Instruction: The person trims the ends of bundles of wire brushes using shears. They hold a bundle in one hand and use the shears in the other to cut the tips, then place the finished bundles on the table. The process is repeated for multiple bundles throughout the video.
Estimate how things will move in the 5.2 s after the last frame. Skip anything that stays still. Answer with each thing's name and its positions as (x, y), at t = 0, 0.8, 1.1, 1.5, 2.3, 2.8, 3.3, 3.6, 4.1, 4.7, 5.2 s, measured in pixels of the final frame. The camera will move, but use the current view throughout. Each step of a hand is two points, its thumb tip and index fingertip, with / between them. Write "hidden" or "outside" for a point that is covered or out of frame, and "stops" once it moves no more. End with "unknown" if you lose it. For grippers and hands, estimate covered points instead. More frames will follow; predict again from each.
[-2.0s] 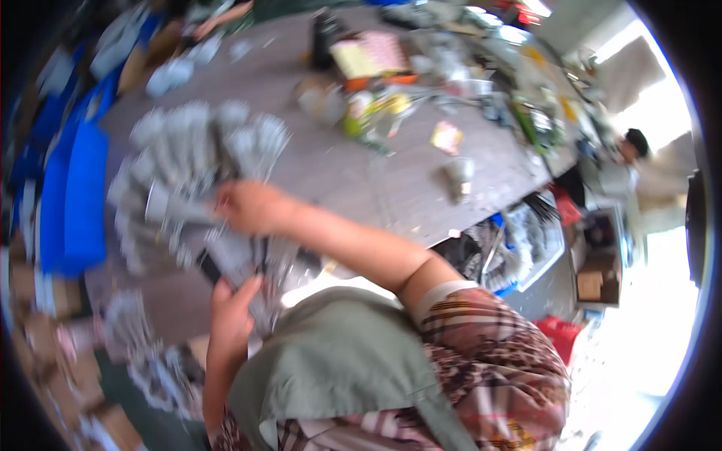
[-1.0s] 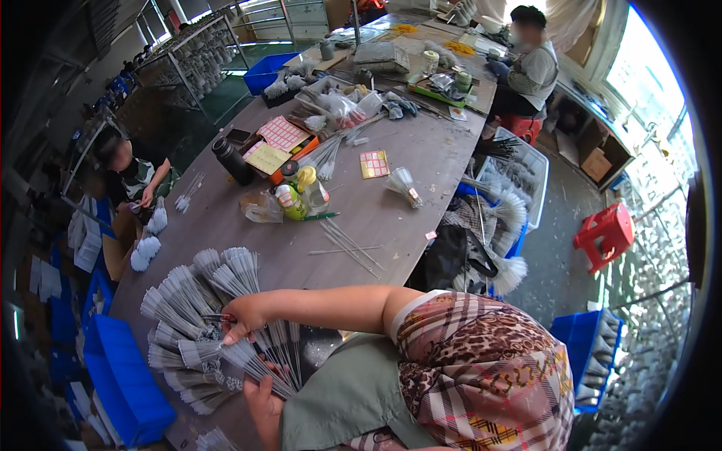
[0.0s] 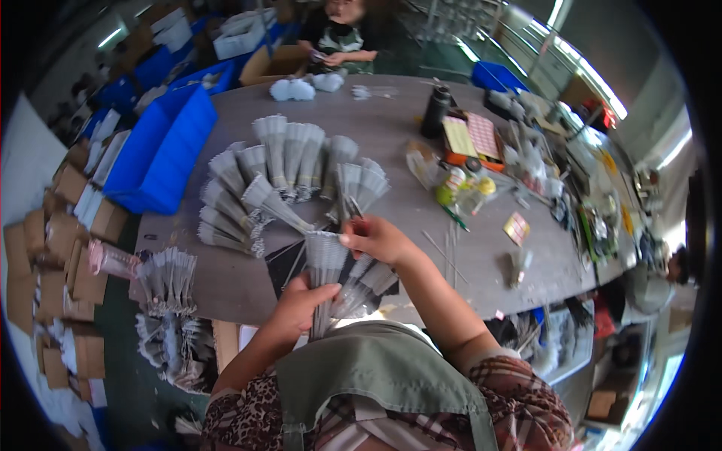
bundle of wire brushes: (336, 276) (317, 269) (311, 267) (312, 278) (328, 279) (333, 277) (327, 283) (332, 284) (325, 286) (328, 284) (330, 283)
red-handled shears: (353, 212) (339, 209) (332, 208) (338, 207) (361, 216) (374, 221) (356, 225) (347, 218) (348, 223) stops
left hand: (334, 287)/(334, 275) (320, 279)/(318, 269) (314, 276)/(311, 264) (310, 274)/(311, 271) (330, 280)/(329, 273) (329, 280)/(329, 272) (323, 287)/(323, 278) (328, 290)/(327, 279) (322, 290)/(323, 280) (326, 289)/(325, 278) (321, 288)/(326, 274)
right hand: (337, 241)/(352, 242) (323, 235)/(334, 233) (321, 230)/(324, 227) (324, 229)/(322, 226) (346, 235)/(349, 235) (356, 238)/(358, 242) (341, 246)/(345, 249) (332, 237)/(338, 242) (337, 251)/(340, 247) stops

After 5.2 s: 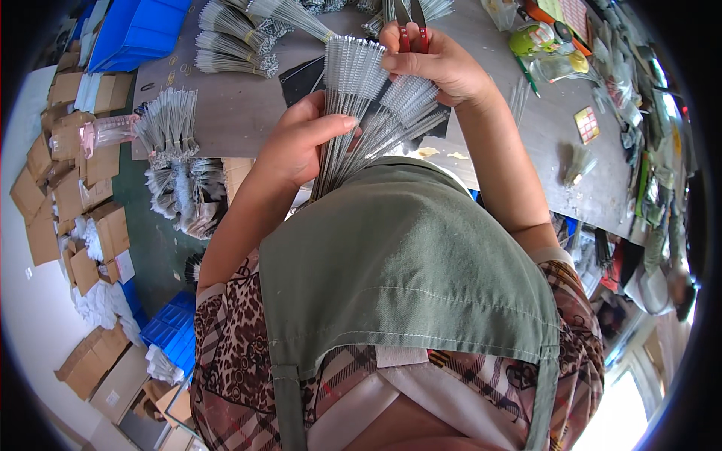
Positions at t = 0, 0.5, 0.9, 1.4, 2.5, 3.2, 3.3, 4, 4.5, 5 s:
bundle of wire brushes: (363, 109) (356, 106) (356, 107) (356, 107) (357, 103) (364, 91) (359, 93) (356, 88) (358, 92) (373, 101)
red-handled shears: (412, 25) (412, 24) (408, 25) (408, 28) hidden hidden hidden (363, 11) (375, 15) (412, 15)
left hand: (347, 115)/(357, 97) (348, 114)/(351, 99) (348, 112)/(348, 98) (346, 112)/(344, 99) (344, 118)/(349, 94) (343, 95)/(351, 77) (341, 95)/(347, 80) (336, 90)/(346, 78) (330, 97)/(339, 83) (361, 106)/(368, 93)
right hand: (384, 65)/(387, 54) (400, 58)/(394, 62) (387, 57)/(378, 49) (390, 63)/(389, 55) (357, 39)/(361, 26) (341, 30)/(369, 16) (338, 33)/(364, 20) (339, 30)/(361, 30) (350, 46)/(361, 41) (380, 49)/(389, 45)

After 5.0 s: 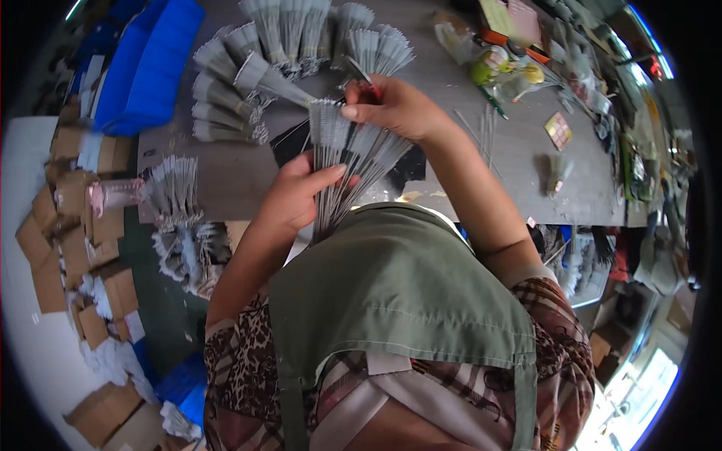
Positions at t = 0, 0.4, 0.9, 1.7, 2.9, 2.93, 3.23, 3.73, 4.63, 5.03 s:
bundle of wire brushes: (347, 160) (337, 165) (333, 173) (333, 168) (334, 160) (334, 160) (344, 162) (347, 170) stops
red-handled shears: (367, 79) (356, 92) (344, 102) (344, 101) (355, 96) (352, 92) (352, 79) (361, 93) (359, 86) (360, 95)
left hand: (339, 166)/(343, 154) (333, 172)/(336, 160) (333, 178)/(331, 166) (326, 174)/(327, 165) (327, 167)/(330, 156) (329, 168)/(332, 157) (334, 169)/(339, 158) (335, 169)/(339, 161) (329, 167)/(338, 162) (323, 169)/(329, 164)
right hand: (346, 115)/(353, 109) (336, 124)/(357, 120) (327, 129)/(348, 130) (331, 128)/(329, 119) (339, 117)/(341, 117) (337, 111)/(340, 113) (330, 114)/(340, 109) (352, 131)/(353, 120) (340, 123)/(344, 115) (346, 131)/(344, 120)

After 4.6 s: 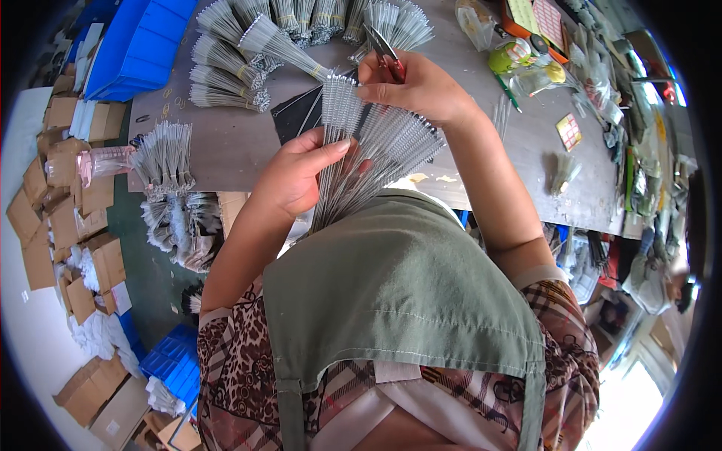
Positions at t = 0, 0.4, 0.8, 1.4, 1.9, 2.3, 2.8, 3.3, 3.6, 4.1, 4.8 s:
bundle of wire brushes: (365, 147) (361, 150) (366, 144) (371, 150) (376, 154) (380, 158) (376, 158) (379, 155) (380, 156) (379, 158) (387, 160)
red-handled shears: (387, 56) (387, 66) (387, 60) (393, 59) (401, 70) (383, 63) (390, 68) (394, 65) (397, 66) (398, 69) (405, 76)
left hand: (342, 140)/(352, 135) (335, 142)/(341, 137) (340, 137)/(351, 134) (353, 147)/(355, 143) (353, 151)/(354, 143) (354, 148)/(358, 146) (345, 142)/(352, 141) (350, 142)/(353, 140) (351, 142)/(357, 141) (347, 141)/(354, 143) (355, 146)/(365, 148)
right hand: (361, 93)/(366, 85) (367, 103)/(366, 91) (364, 87)/(376, 84) (370, 97)/(373, 86) (376, 106)/(379, 96) (360, 95)/(367, 90) (370, 103)/(371, 94) (374, 98)/(374, 95) (372, 97)/(374, 90) (378, 102)/(378, 93) (385, 107)/(383, 98)

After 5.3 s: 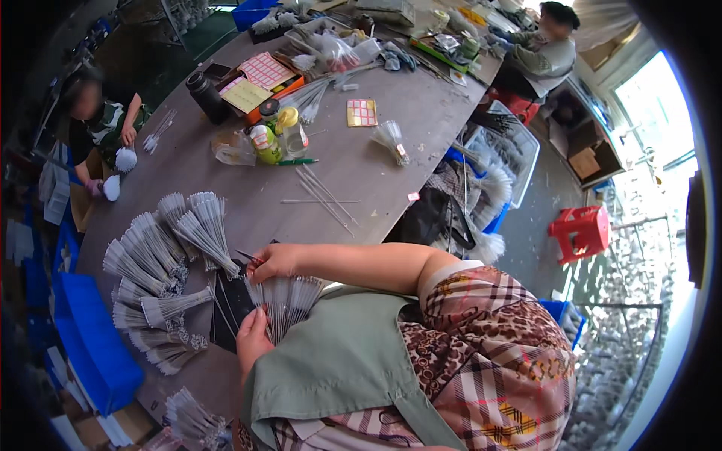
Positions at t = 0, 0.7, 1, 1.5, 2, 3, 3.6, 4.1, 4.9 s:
bundle of wire brushes: (282, 307) (299, 290) (297, 296) (293, 315) (327, 391) hidden hidden hidden hidden
red-handled shears: (249, 260) (282, 246) (278, 257) (256, 274) (294, 275) (267, 293) (275, 286) (279, 289) (287, 286)
black bag with strap: (433, 221) (433, 221) (433, 221) (433, 221) (433, 221) (433, 221) (433, 221) (424, 220) (452, 203)
left hand: (256, 311)/(263, 306) (283, 303)/(275, 292) (288, 315)/(277, 308) (305, 338)/(279, 322) (328, 379)/(335, 383) (270, 286)/(287, 280) (266, 274)/(286, 276) (274, 274)/(293, 279) (284, 272)/(302, 277)
right hand: (253, 283)/(253, 279) (278, 266)/(287, 266) (279, 275)/(286, 275) (263, 284)/(275, 283) (288, 282)/(302, 290) (280, 306)/(270, 291) (386, 242)/(388, 242) (428, 216)/(439, 219) (467, 200)/(472, 199)

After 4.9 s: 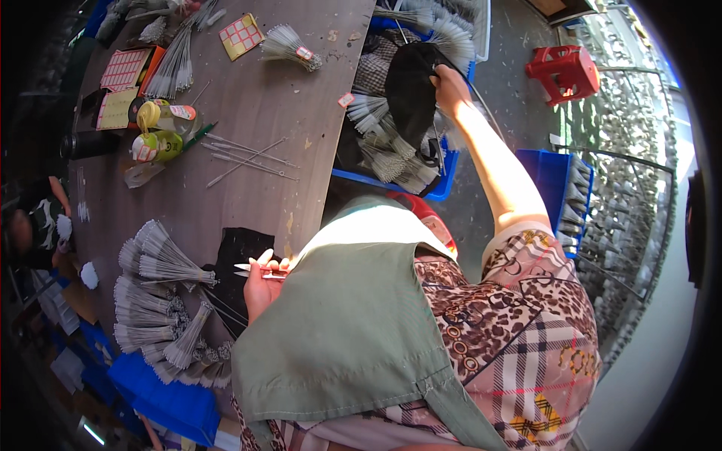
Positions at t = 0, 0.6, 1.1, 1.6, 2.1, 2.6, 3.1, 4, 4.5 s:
red-handled shears: (262, 272) (254, 283) (259, 274) (258, 270) (253, 278) (247, 287) (251, 310) (239, 304) (239, 301)
black bag with strap: (412, 88) (408, 87) (446, 61) (469, 40) (434, 70) (441, 79) (441, 79) (441, 79) hidden
smartphone: (347, 147) (347, 147) (347, 147) (347, 147) (347, 147) (347, 147) (347, 147) (350, 130) (352, 130)
left hand: (251, 260)/(272, 252) (246, 270)/(266, 265) (247, 260)/(267, 259) (247, 258)/(266, 257) (243, 265)/(263, 265) (241, 274)/(260, 274) (244, 301)/(262, 299) (235, 293)/(254, 293) (232, 289)/(251, 287)
right hand: (432, 77)/(438, 74) (405, 96)/(402, 94) (466, 47)/(470, 43) (473, 38)/(474, 33) (429, 95)/(432, 91) (373, 133)/(381, 126) (335, 156)/(361, 135) (328, 152)/(354, 132) (328, 150)/(358, 134)

